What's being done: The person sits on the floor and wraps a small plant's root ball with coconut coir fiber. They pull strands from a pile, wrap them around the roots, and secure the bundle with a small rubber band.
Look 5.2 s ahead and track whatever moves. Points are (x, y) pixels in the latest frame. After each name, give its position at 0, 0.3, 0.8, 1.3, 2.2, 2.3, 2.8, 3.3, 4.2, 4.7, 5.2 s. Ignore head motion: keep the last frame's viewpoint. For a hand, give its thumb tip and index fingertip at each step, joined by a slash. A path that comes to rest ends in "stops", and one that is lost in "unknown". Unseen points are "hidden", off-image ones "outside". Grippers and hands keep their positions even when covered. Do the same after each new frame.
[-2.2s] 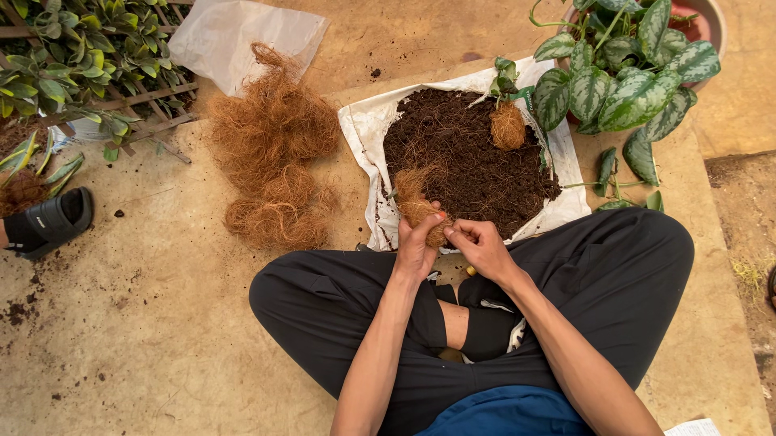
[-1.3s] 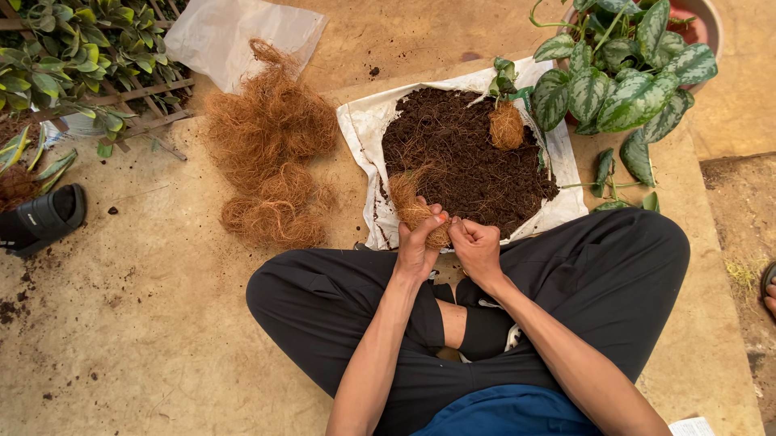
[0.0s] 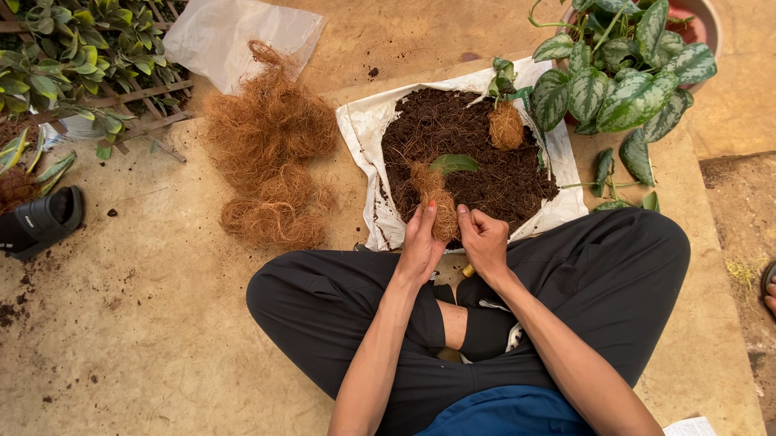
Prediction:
coir-wrapped plant cutting: (439, 206) (439, 207) (437, 209) (444, 210) (453, 217) (454, 217) (460, 222) (453, 218) (452, 221) (450, 226) (449, 227)
left hand: (432, 205)/(443, 196) (431, 204)/(444, 194) (429, 205)/(444, 202) (433, 206)/(453, 205) (448, 211)/(456, 204) (455, 215)/(457, 205) (463, 222)/(470, 223) (443, 214)/(442, 204) (439, 216)/(447, 212) (459, 219)/(458, 209) (463, 228)/(451, 200)
right hand: (461, 209)/(475, 236) (465, 205)/(474, 235) (460, 210)/(472, 236) (464, 208)/(477, 235) (472, 204)/(473, 228) (473, 205)/(473, 227) (491, 195)/(490, 222) (481, 196)/(484, 223) (468, 215)/(477, 182) (467, 219)/(465, 203) (471, 219)/(463, 210)

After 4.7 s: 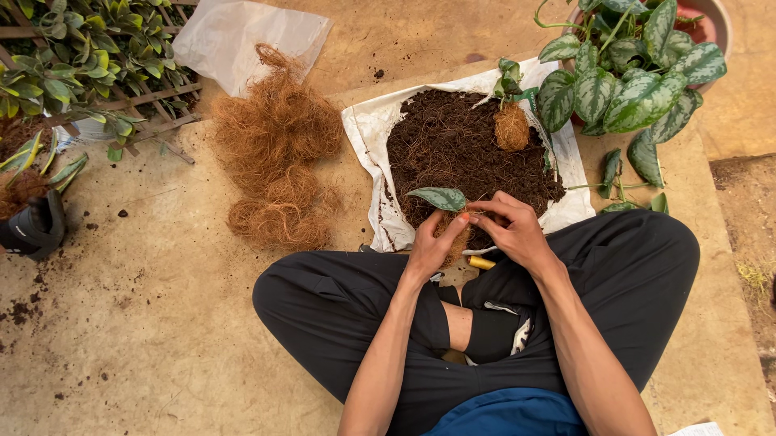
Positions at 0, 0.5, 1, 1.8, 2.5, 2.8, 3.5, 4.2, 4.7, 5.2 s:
coir-wrapped plant cutting: (455, 226) (453, 228) (455, 229) (466, 236) (461, 239) (456, 231) (439, 227) (425, 225) (418, 224) (418, 219)
left hand: (464, 219)/(463, 210) (467, 229)/(456, 201) (457, 219)/(459, 207) (481, 247)/(477, 224) (475, 248)/(472, 220) (468, 236)/(462, 205) (433, 214)/(450, 198) (416, 209)/(434, 205) (401, 207)/(418, 207) (424, 205)/(407, 200)
right hand: (472, 220)/(470, 204) (476, 220)/(468, 210) (477, 216)/(482, 218) (483, 200)/(503, 223) (480, 204)/(496, 229) (469, 204)/(477, 234) (456, 215)/(451, 216) (448, 226)/(446, 226) (443, 251)/(439, 250) (443, 259)/(439, 260)

